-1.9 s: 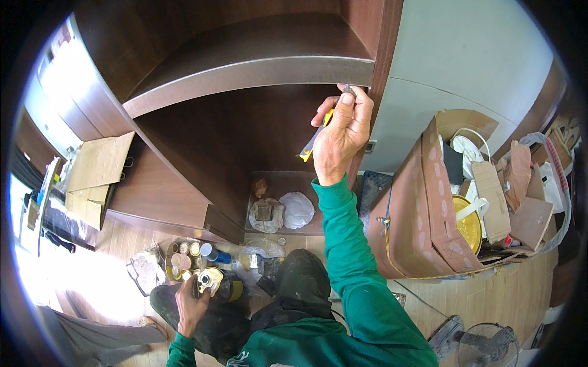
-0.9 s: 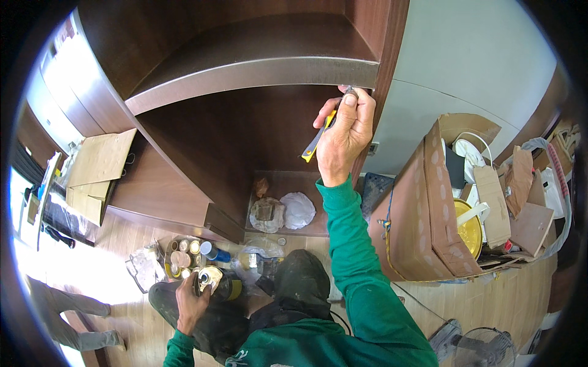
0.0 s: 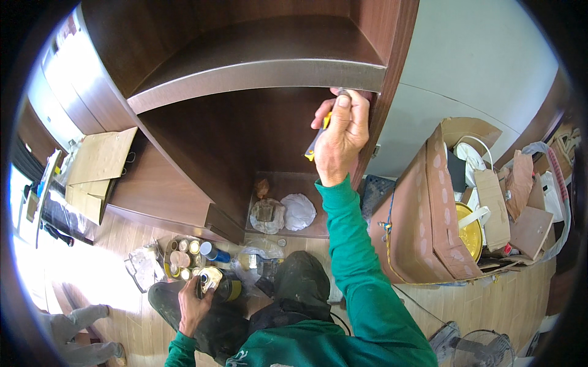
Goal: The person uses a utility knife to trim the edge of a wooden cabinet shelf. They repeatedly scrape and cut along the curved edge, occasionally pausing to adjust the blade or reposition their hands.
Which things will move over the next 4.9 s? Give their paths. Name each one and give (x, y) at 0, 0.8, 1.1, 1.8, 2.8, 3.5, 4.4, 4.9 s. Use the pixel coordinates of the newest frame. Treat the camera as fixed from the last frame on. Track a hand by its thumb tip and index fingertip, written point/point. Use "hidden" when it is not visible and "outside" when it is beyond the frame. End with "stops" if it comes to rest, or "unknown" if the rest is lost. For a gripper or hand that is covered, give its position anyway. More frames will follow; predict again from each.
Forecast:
yellow and black utility knife: (324, 126) (324, 125) (322, 125) (312, 125) (319, 142) (353, 157) (348, 144) (329, 152)
dark folded sandpaper: (198, 288) (197, 287) (197, 289) (197, 289) (197, 284) (213, 183) (312, 168) (302, 180)
left hand: (211, 289)/(199, 276) (208, 288)/(198, 274) (209, 291)/(196, 276) (209, 290)/(197, 277) (208, 286)/(196, 271) (232, 192)/(226, 135) (332, 185)/(330, 158) (321, 192)/(319, 178)
right hand: (346, 97)/(339, 87) (341, 96)/(332, 87) (342, 97)/(335, 86) (328, 97)/(320, 87) (307, 120)/(353, 89) (376, 126)/(368, 119) (374, 117)/(372, 104) (346, 127)/(363, 104)

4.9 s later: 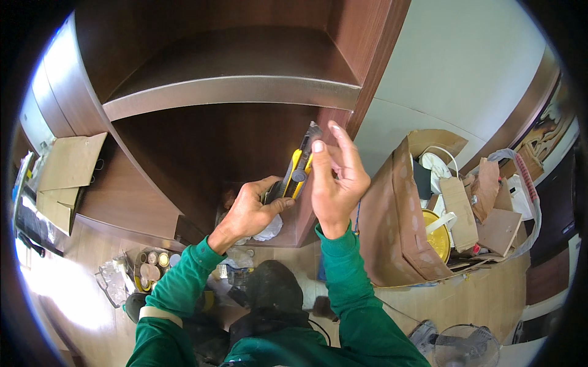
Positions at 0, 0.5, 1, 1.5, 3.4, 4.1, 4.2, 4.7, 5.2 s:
yellow and black utility knife: (300, 165) (328, 140) (324, 138) (321, 149) (315, 148) (311, 144) (307, 145) (310, 144) (300, 145)
dark folded sandpaper: (273, 192) (292, 163) (288, 162) (287, 162) (282, 159) (280, 157) (277, 158) (279, 158) (272, 159)
left hand: (291, 203)/(289, 190) (306, 180)/(305, 168) (306, 181)/(302, 171) (302, 179)/(302, 169) (297, 174)/(296, 162) (295, 170)/(293, 159) (292, 171)/(291, 159) (293, 173)/(292, 161) (288, 173)/(288, 163)
right hand: (318, 142)/(335, 119) (354, 115)/(355, 115) (347, 112)/(350, 113) (349, 125)/(348, 130) (341, 125)/(342, 132) (334, 120)/(339, 126) (330, 121)/(336, 125) (333, 120)/(337, 123) (321, 123)/(329, 124)

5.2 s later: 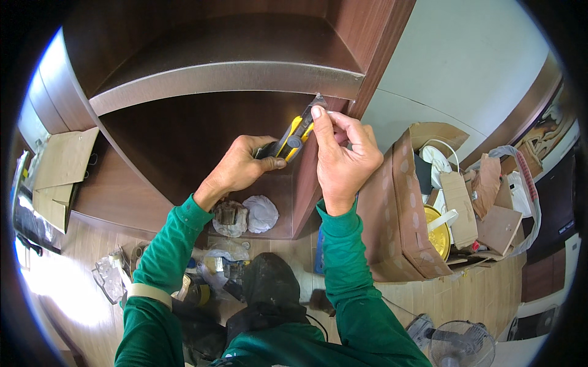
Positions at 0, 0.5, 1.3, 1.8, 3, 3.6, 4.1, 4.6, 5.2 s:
yellow and black utility knife: (296, 136) (295, 134) (275, 147) (211, 203) (301, 250) (292, 179) (290, 131) (284, 128) (280, 127)
dark folded sandpaper: (266, 150) (265, 150) (246, 165) (194, 226) (231, 243) (256, 216) stops
left hand: (284, 165)/(283, 155) (281, 165)/(279, 154) (261, 177)/(264, 164) (214, 234)/(213, 223) (227, 228)/(227, 227) (233, 146)/(238, 148) (260, 96)/(264, 96) (129, 106)/(115, 69) (132, 107)/(114, 72)
right hand: (318, 113)/(328, 114) (314, 111)/(323, 113) (319, 127)/(336, 111) (265, 140)/(285, 104) (309, 224)/(299, 225) (311, 158)/(298, 151) (306, 106)/(296, 96) (296, 102)/(292, 91) (294, 101)/(287, 93)

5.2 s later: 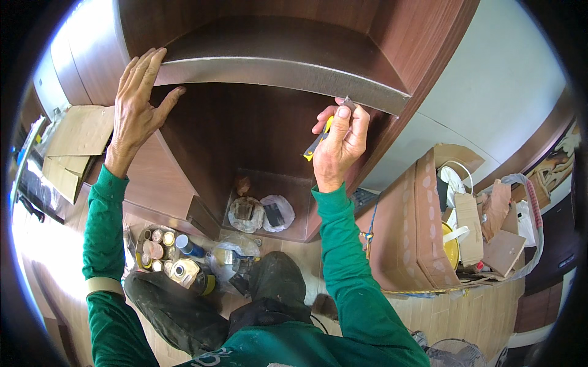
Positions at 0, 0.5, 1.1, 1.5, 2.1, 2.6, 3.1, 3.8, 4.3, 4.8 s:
yellow and black utility knife: (325, 130) (317, 127) (308, 121) (301, 120) (285, 117) (275, 119) (270, 116) (256, 115) (254, 137) (295, 215)
left hand: (176, 86)/(165, 47) (178, 88)/(165, 48) (180, 89)/(165, 48) (181, 90)/(167, 47) (181, 94)/(168, 47) (180, 94)/(168, 46) (179, 96)/(170, 43) (176, 97)/(170, 44) (174, 98)/(170, 43) (248, 145)/(241, 83)
right hand: (342, 108)/(335, 100) (332, 105)/(326, 98) (308, 102)/(304, 94) (303, 100)/(300, 92) (281, 97)/(279, 88) (275, 96)/(273, 86) (269, 95)/(267, 86) (246, 94)/(245, 84) (260, 114)/(255, 104) (304, 189)/(295, 181)

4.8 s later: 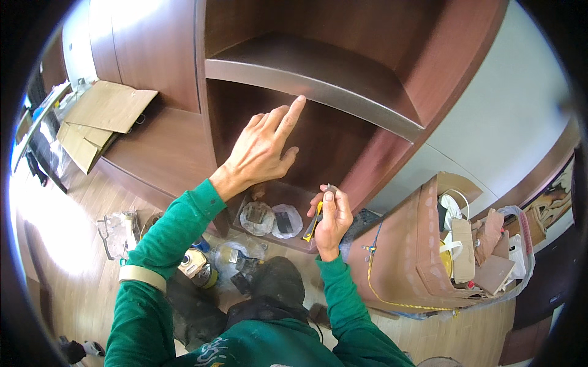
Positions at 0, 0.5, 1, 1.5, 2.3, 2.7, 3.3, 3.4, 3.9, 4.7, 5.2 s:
yellow and black utility knife: (318, 215) (349, 231) (358, 206) (300, 149) (290, 257) (266, 269) (295, 241) (303, 212) (303, 140) (288, 128) (283, 125)
left hand: (289, 149)/(299, 96) (350, 165)/(373, 121) (296, 161)/(300, 114) (236, 204)/(233, 190) (180, 205)/(181, 199) (236, 253)/(242, 240) (223, 193)/(226, 196) (233, 169)/(237, 169) (280, 108)/(284, 119) (198, 230)/(198, 230) (202, 234)/(202, 233)
right hand: (330, 193)/(322, 186) (365, 211)/(357, 204) (376, 182)/(369, 172) (282, 129)/(310, 95) (283, 228)/(281, 231) (258, 245)/(253, 252) (294, 218)/(287, 220) (309, 191)/(302, 192) (309, 120)/(310, 115) (293, 110)/(296, 99) (288, 109)/(292, 97)

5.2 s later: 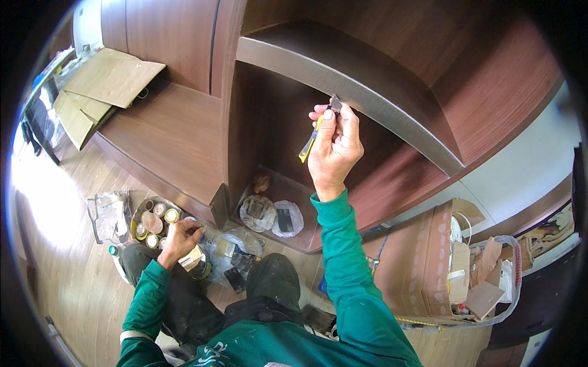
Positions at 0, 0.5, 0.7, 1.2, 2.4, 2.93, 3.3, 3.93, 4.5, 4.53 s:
yellow and black utility knife: (317, 130) (318, 129) (320, 131) (312, 129) (301, 121) (300, 121) (291, 115) (283, 110) (275, 110) (272, 110)
left hand: (202, 231)/(201, 229) (203, 233)/(202, 229) (204, 234)/(203, 230) (205, 234)/(203, 231) (203, 238)/(201, 235) (204, 239)/(201, 236) (206, 242)/(202, 238) (207, 244)/(201, 240) (207, 247)/(200, 244) (207, 247)/(199, 245)
right hand: (326, 113)/(332, 101) (330, 113)/(335, 101) (331, 113)/(334, 101) (324, 111)/(328, 99) (311, 104)/(316, 91) (307, 102)/(312, 88) (299, 98)/(303, 85) (287, 92)/(291, 77) (279, 90)/(283, 76) (277, 90)/(280, 76)

